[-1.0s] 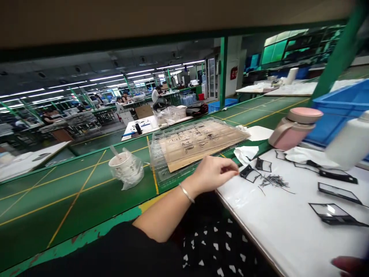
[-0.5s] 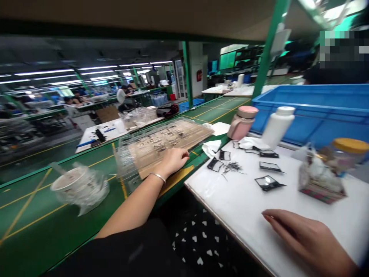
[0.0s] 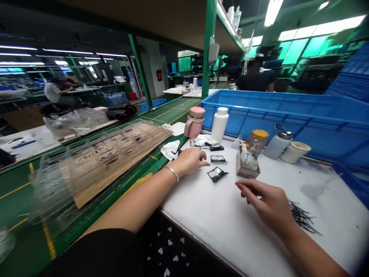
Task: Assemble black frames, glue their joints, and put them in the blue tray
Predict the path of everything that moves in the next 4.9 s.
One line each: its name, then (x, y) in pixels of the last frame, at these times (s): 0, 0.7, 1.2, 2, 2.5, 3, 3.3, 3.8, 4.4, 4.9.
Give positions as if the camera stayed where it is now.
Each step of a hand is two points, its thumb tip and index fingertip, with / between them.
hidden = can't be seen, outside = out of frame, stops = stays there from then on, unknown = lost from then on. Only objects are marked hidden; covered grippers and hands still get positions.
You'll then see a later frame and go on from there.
black plastic frame with clear window: (217, 174) (242, 174) (318, 160) (272, 172) (258, 174) (257, 174) (257, 174) (258, 175) (255, 172) (253, 172)
thin black strip: hidden hidden (283, 200) (279, 165) hidden hidden hidden hidden hidden hidden
left hand: (209, 164)/(205, 160) (235, 174)/(232, 177) (273, 191)/(279, 193) (270, 182)/(271, 188) (255, 175)/(255, 180) (256, 176)/(255, 180) (257, 177)/(254, 180) (258, 176)/(255, 179) (254, 172)/(252, 156) (256, 171)/(252, 165)
right hand: (242, 186)/(238, 186) (267, 174)/(263, 181) (333, 165)/(330, 170) (284, 169)/(279, 174) (267, 176)/(261, 172) (266, 177)/(260, 171) (265, 177)/(260, 170) (263, 180)/(260, 172) (265, 178)/(262, 172) (262, 179)/(255, 174)

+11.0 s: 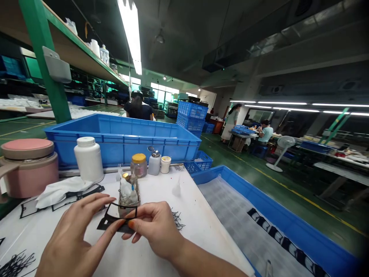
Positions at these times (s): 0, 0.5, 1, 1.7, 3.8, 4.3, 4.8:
right hand: (123, 224)/(121, 220) (123, 225)/(120, 221) (125, 226)/(119, 221) (125, 227)/(118, 221) (125, 220)/(126, 221) (132, 210)/(130, 212) (131, 210)/(129, 212)

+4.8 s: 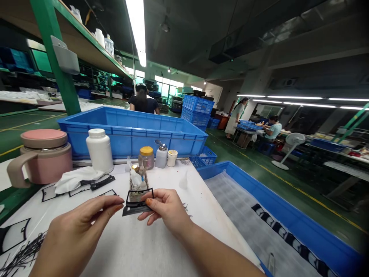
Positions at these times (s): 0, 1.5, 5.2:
left hand: (116, 209)/(118, 201) (129, 209)/(132, 209) (128, 211)/(123, 207)
right hand: (144, 199)/(141, 201) (142, 202)/(137, 203) (138, 219)/(139, 208)

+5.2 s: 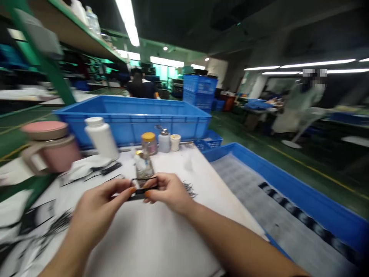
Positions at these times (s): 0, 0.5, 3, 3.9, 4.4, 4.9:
right hand: (142, 197)/(143, 188) (143, 195)/(143, 187) (143, 198)/(147, 188) (145, 194)/(144, 188) (144, 194)/(144, 187) (143, 190)/(142, 187)

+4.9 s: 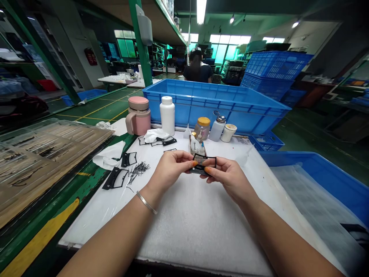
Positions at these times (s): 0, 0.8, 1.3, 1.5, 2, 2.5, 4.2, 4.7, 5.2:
black plastic frame with clear window: (203, 165) (203, 165) (207, 175) (207, 178) (205, 166) (210, 169) (205, 155) (205, 156) (208, 158)
small translucent glue bottle: (242, 158) (242, 158) hidden hidden hidden hidden hidden (287, 138) (254, 166)
thin black strip: hidden hidden hidden hidden hidden (210, 157) (197, 144) stops
left hand: (199, 162)/(196, 163) (196, 158)/(196, 159) (200, 165)/(201, 165) (202, 168)/(202, 168) (199, 175)/(208, 162) (210, 174)/(210, 169) (202, 160)/(203, 162) (203, 160)/(204, 162) (205, 161)/(207, 164)
right hand: (205, 167)/(202, 165) (217, 154)/(207, 157) (214, 166)/(212, 164) (212, 169)/(211, 167) (212, 164)/(209, 164) (218, 159)/(214, 159) unknown

